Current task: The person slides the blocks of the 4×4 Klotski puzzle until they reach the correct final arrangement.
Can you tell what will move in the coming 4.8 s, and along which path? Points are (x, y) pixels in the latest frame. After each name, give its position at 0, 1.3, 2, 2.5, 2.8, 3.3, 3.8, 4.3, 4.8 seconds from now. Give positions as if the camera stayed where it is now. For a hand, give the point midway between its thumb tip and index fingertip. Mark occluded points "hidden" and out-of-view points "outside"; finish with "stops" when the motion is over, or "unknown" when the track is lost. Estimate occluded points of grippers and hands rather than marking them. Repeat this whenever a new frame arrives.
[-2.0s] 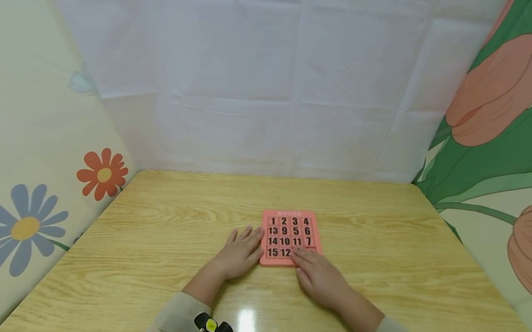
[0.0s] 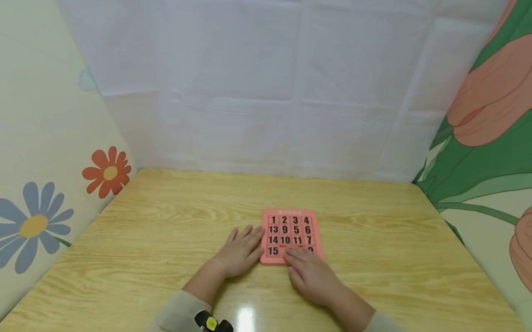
pink number 15 tile: (274, 251) (273, 251) (286, 251) hidden hidden hidden hidden hidden hidden
pink number 14 tile: (274, 240) (274, 240) (274, 240) (274, 240) (273, 241) (273, 243) (273, 251) stops
right hand: (268, 259) (256, 258) (268, 258) (264, 256) (256, 250) (255, 249) (255, 257) (258, 252) (255, 237)

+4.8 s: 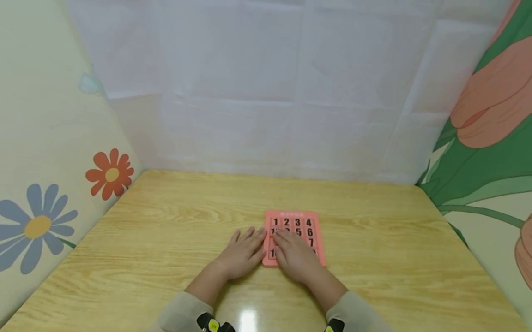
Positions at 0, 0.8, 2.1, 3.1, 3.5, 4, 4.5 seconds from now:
pink number 9 tile: (287, 232) (287, 232) (284, 232) (276, 232) stops
pink number 5 tile: (298, 232) (298, 232) (298, 232) (298, 232) (298, 232) (294, 233) (287, 232)
right hand: (257, 239) (256, 246) (264, 240) (257, 240) (273, 239) (270, 241) (262, 241)

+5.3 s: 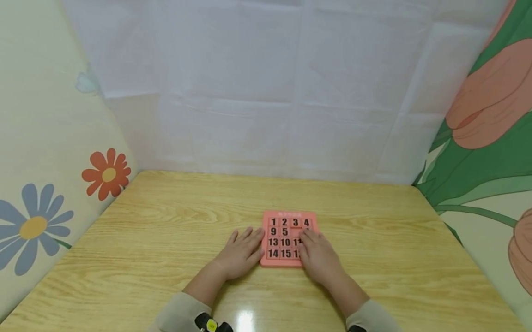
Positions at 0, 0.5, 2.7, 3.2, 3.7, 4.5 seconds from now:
pink number 6 tile: (307, 232) (302, 232) (296, 232) stops
right hand: (281, 237) (277, 238) (287, 239) (287, 236) (295, 250) (291, 252)

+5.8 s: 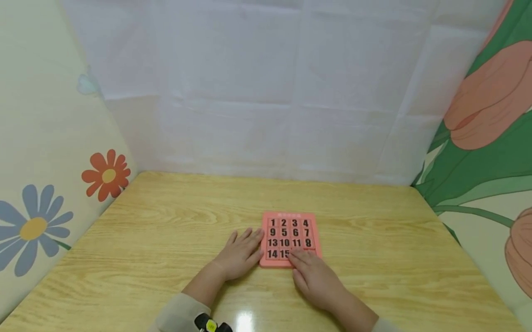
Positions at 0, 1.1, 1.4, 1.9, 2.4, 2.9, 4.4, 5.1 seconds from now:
pink number 12 tile: (298, 255) (311, 254) stops
pink number 15 tile: (284, 255) (285, 254) (286, 254) (292, 254) (297, 254) hidden hidden hidden
pink number 14 tile: (273, 254) (273, 254) (273, 254) (273, 254) (273, 254) (273, 254) (285, 253) hidden
right hand: (274, 261) (264, 261) (260, 262) (268, 261) (273, 262) (259, 260) (264, 258) (255, 250)

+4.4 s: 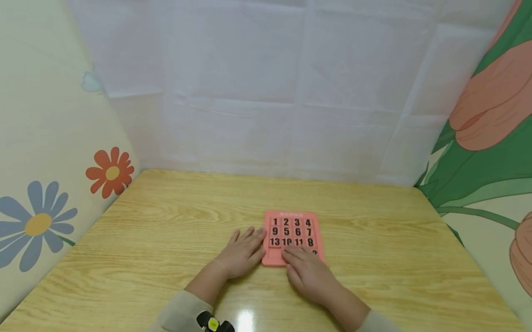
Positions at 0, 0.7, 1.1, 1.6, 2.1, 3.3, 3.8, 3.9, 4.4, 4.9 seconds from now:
pink number 13 tile: (275, 242) (275, 244) (274, 251) stops
pink number 9 tile: (275, 231) (275, 231) (275, 231) (275, 231) (275, 232) (275, 242) stops
pink number 5 tile: (287, 231) (287, 231) (287, 231) (287, 231) (287, 231) (287, 231) (287, 232) (287, 232) (280, 232) (275, 233)
right hand: (266, 257) (257, 249) (257, 255) (258, 258) (257, 243) (255, 250) (264, 241) (266, 239) (261, 239) (255, 239)

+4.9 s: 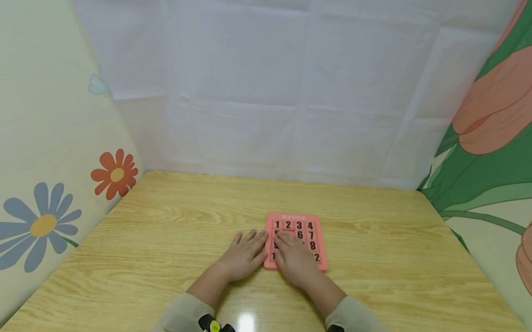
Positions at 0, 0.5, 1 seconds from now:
right hand: (257, 241) (275, 240) unknown

